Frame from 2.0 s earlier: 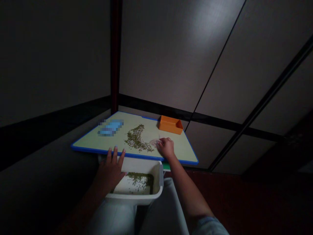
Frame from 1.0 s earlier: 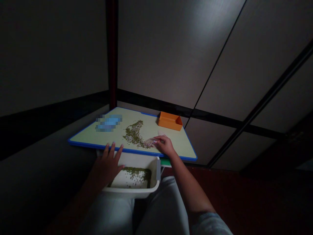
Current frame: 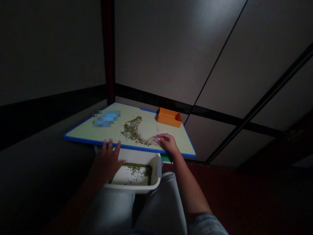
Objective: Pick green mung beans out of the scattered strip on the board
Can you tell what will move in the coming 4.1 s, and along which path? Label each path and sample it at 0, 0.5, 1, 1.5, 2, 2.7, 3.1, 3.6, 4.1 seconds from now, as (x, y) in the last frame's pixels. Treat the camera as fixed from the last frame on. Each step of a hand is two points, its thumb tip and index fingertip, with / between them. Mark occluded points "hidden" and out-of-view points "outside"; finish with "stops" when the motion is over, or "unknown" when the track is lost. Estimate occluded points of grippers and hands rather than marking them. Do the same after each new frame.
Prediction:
right hand: (159, 139)/(157, 137) (160, 137)/(158, 136) (159, 137)/(158, 137) (162, 136)/(159, 136) (161, 137)/(158, 137) (160, 138)/(159, 140) (161, 140)/(162, 141) (163, 138)/(163, 140) (164, 140)/(165, 143)

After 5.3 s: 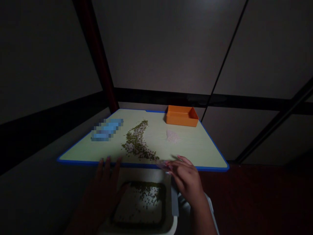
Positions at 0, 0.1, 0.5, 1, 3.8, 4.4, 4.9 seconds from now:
clear pinkish plastic scraper: (164, 164) (162, 167) (163, 166) (166, 165) (170, 157) (167, 153) (168, 155)
right hand: (170, 172)/(165, 176) (168, 173)/(164, 177) (168, 173)/(163, 177) (173, 170)/(168, 173) (177, 164)/(169, 160) (172, 161)/(166, 156) (175, 163)/(167, 159)

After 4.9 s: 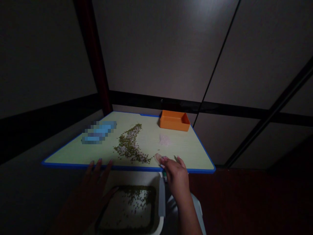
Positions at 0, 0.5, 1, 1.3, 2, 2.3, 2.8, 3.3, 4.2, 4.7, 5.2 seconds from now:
clear pinkish plastic scraper: (159, 159) (162, 152) (155, 153) (155, 157) (166, 154) (161, 160) (162, 155) (160, 159) stops
left hand: (115, 187)/(111, 165) (116, 187)/(111, 164) (114, 185)/(112, 164) (116, 184)/(112, 164) (121, 181)/(111, 162) (120, 180)/(110, 161) (120, 180)/(112, 161) (118, 181)/(113, 161) stops
right hand: (166, 166)/(159, 163) (169, 157)/(164, 155) (163, 155)/(158, 155) (161, 157)/(157, 159) (173, 151)/(168, 149) (170, 156)/(163, 154) (169, 153)/(163, 150) (166, 156)/(161, 153) (162, 158)/(158, 154) (165, 157)/(161, 153) (165, 156)/(160, 152)

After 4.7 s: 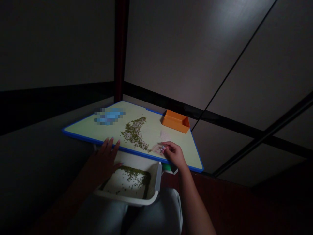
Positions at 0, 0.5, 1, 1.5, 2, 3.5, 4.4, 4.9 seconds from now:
right hand: (163, 149)/(160, 145) (163, 148)/(160, 144) (162, 149)/(159, 145) (162, 148)/(159, 144) (161, 148)/(157, 145) (157, 148)/(154, 144) (163, 145)/(159, 144) (164, 145)/(161, 143)

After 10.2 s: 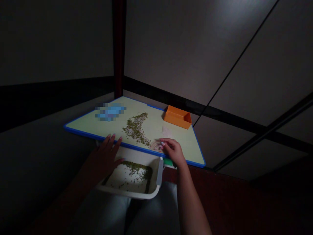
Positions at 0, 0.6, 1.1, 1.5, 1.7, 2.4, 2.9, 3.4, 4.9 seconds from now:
clear pinkish plastic scraper: (156, 145) (156, 144) (155, 145) (157, 144) (159, 143) (159, 141) (159, 143) (162, 141) (165, 128)
right hand: (162, 143)/(159, 141) (161, 144)/(157, 141) (160, 145)/(157, 142) (164, 143)/(161, 140) (165, 142)/(162, 140) (166, 141)/(163, 138) (165, 143)/(161, 140) (167, 142)/(165, 139) (169, 127)/(168, 128)

